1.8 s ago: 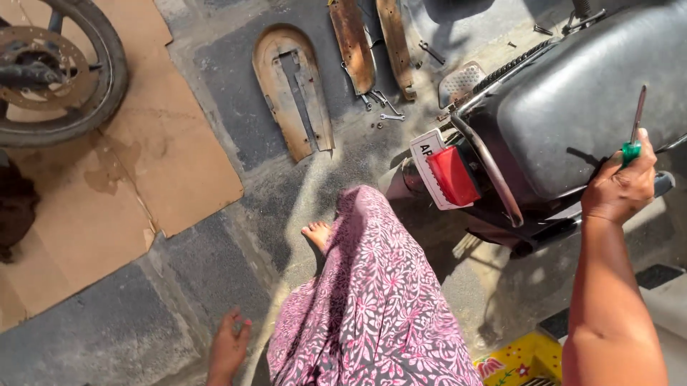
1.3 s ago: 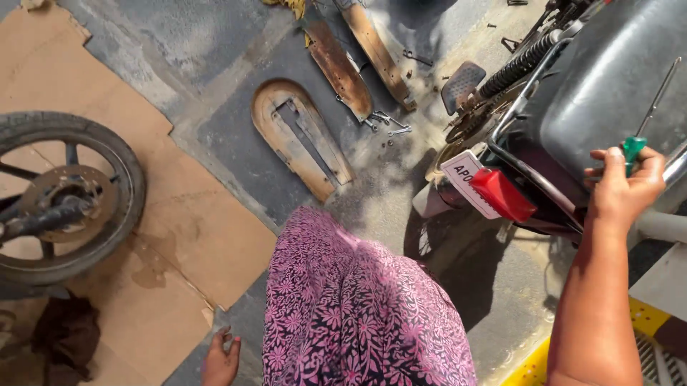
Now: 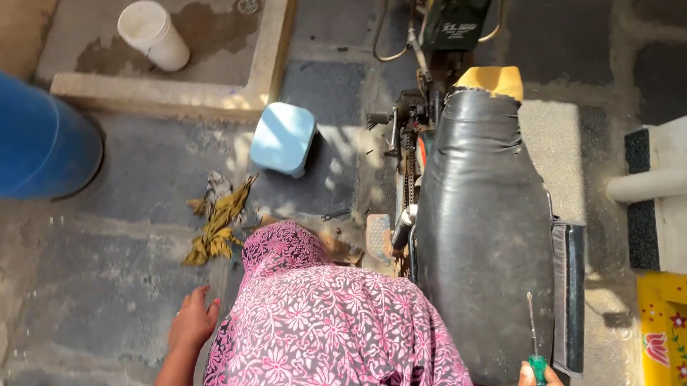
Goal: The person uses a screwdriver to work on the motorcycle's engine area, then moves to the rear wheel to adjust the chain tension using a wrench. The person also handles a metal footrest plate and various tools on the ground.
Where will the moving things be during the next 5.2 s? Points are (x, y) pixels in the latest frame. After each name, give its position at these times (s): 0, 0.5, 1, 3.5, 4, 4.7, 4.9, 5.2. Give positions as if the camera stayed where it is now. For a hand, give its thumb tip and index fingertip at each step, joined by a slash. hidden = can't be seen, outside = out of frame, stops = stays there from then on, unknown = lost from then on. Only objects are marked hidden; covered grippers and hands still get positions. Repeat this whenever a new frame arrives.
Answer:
green-handled screwdriver: (536, 354) (501, 302) (493, 289) (279, 301) (240, 264) (298, 258) (304, 262) (311, 261)
left hand: (214, 301)/(202, 287) (214, 137)/(210, 125) (277, 42)/(282, 28) (438, 108)/(457, 96) (407, 96)/(426, 79) (367, 191)/(378, 195) (366, 203)/(370, 209) (363, 208)/(364, 213)
right hand: (527, 360)/(540, 364) (473, 294)/(479, 301) (471, 270)/(476, 279) (283, 290)/(285, 293) (241, 250)/(241, 252) (292, 251)/(291, 256) (298, 255)/(299, 263) (304, 256)/(304, 260)

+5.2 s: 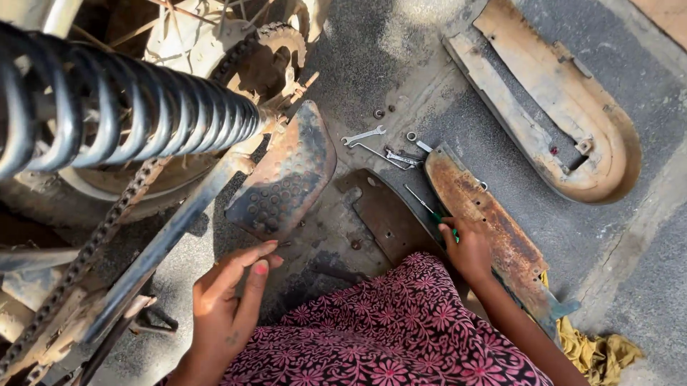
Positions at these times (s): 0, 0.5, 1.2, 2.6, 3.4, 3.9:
rusty orange metal side panel: (492, 225) (492, 225) (486, 213) (562, 196) stops
brown metal side panel: (394, 222) (394, 222) (394, 222) (448, 204) (575, 187) (584, 146)
left hand: (264, 262)/(270, 244) (244, 256)/(249, 241) (238, 253)/(242, 240) (201, 268)/(203, 262) (199, 268)/(202, 260) (212, 263)/(214, 255)
right hand: (443, 230)/(446, 223) (436, 245)/(444, 245) (468, 233)/(478, 226) (444, 250)/(454, 241) (604, 196)/(605, 201) (473, 244)/(472, 236)

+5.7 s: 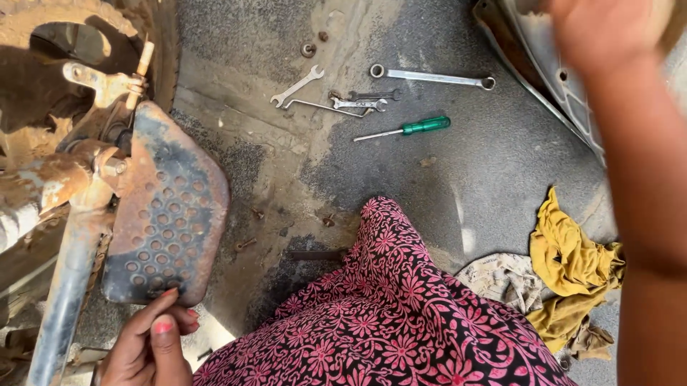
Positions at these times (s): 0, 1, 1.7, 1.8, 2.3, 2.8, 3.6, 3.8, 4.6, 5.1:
long silver ring wrench: (433, 77) (345, 128) (186, 77) (170, 59) (77, 45) outside (229, 50) (152, 21) (71, 20) (245, 74)
left hand: (166, 313)/(169, 294) outside (166, 358)/(149, 322) (181, 343)/(170, 311) (188, 346)/(180, 307) (208, 305)/(197, 274) (206, 291)/(205, 259) (221, 293)/(215, 263) (220, 314)/(213, 287) (196, 288)/(190, 262)
right hand: (529, 37)/(529, 29) (377, 136)/(373, 116) (183, 62)/(188, 67) (181, 47)/(181, 54) outside/(89, 26) outside (241, 55)/(241, 34) (158, 25)/outside outside (255, 79)/(270, 58)

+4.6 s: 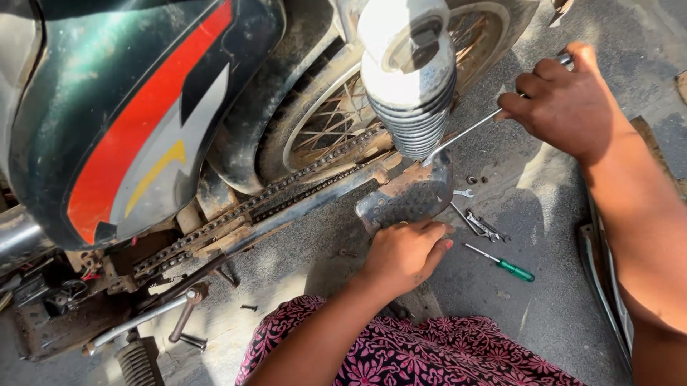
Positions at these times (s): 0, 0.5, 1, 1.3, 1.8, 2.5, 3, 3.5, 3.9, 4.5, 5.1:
long silver ring wrench: (497, 113) (488, 165) (518, 181) (519, 236) (515, 282) (422, 235) (391, 216) (423, 224) (403, 221) (379, 212) (384, 210)
left hand: (450, 243)/(448, 231) (439, 226)/(441, 214) (438, 222)/(439, 210) (419, 200)/(431, 213) (401, 224)/(426, 217) (399, 224)/(396, 205) (324, 240)/(334, 233) (354, 228)/(366, 221) (317, 231)/(327, 228) (308, 231)/(318, 227) (329, 235)/(335, 228)
right hand: (510, 110)/(513, 100) (489, 170)/(501, 168) (532, 190)/(546, 183) (543, 262)/(531, 232) (540, 315)/(543, 297) (426, 250)/(414, 245) (382, 226)/(370, 220) (403, 261)/(417, 237) (377, 252)/(395, 230) (370, 220)/(359, 217) (374, 217)/(363, 218)

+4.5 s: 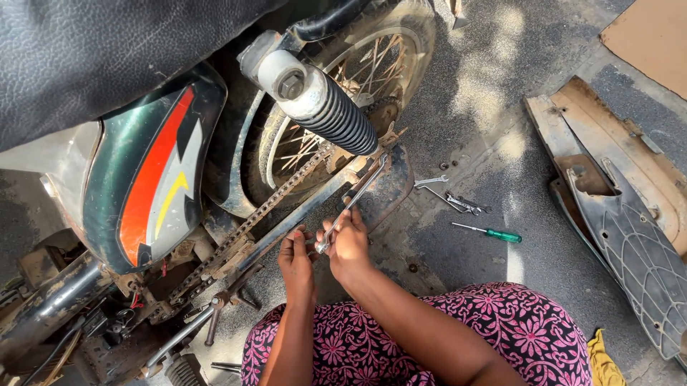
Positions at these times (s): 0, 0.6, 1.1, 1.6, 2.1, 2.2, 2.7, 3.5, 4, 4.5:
left hand: (298, 233)/(307, 228) (317, 232)/(321, 226) (326, 238)/(332, 236) (316, 231)/(325, 226) (316, 230)/(326, 226) (319, 222)/(330, 230) (310, 213)/(316, 214) (320, 215)/(326, 234) (321, 220)/(329, 229) (321, 216)/(329, 241)
right hand: (345, 210)/(337, 212) (349, 208)/(340, 211) (352, 209)/(338, 213) (353, 210)/(339, 216) (351, 211)/(339, 218) (351, 209)/(338, 215) (331, 202)/(336, 212) (361, 238)/(359, 209) (333, 218)/(334, 211) (341, 218)/(331, 207)

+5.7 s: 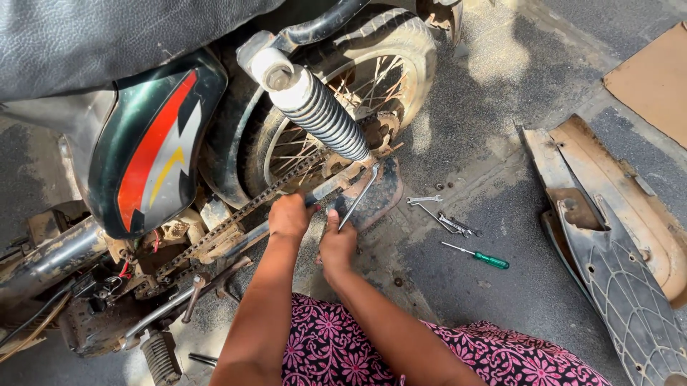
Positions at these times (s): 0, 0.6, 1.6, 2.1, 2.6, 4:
long silver ring wrench: (354, 206) (353, 209) (355, 211) (410, 164) (429, 201) (423, 133)
right hand: (333, 210)/(328, 230) (335, 212)/(339, 228) (350, 208)/(341, 225) (403, 150)/(399, 157) (448, 216)/(454, 221) (428, 133)/(423, 132)

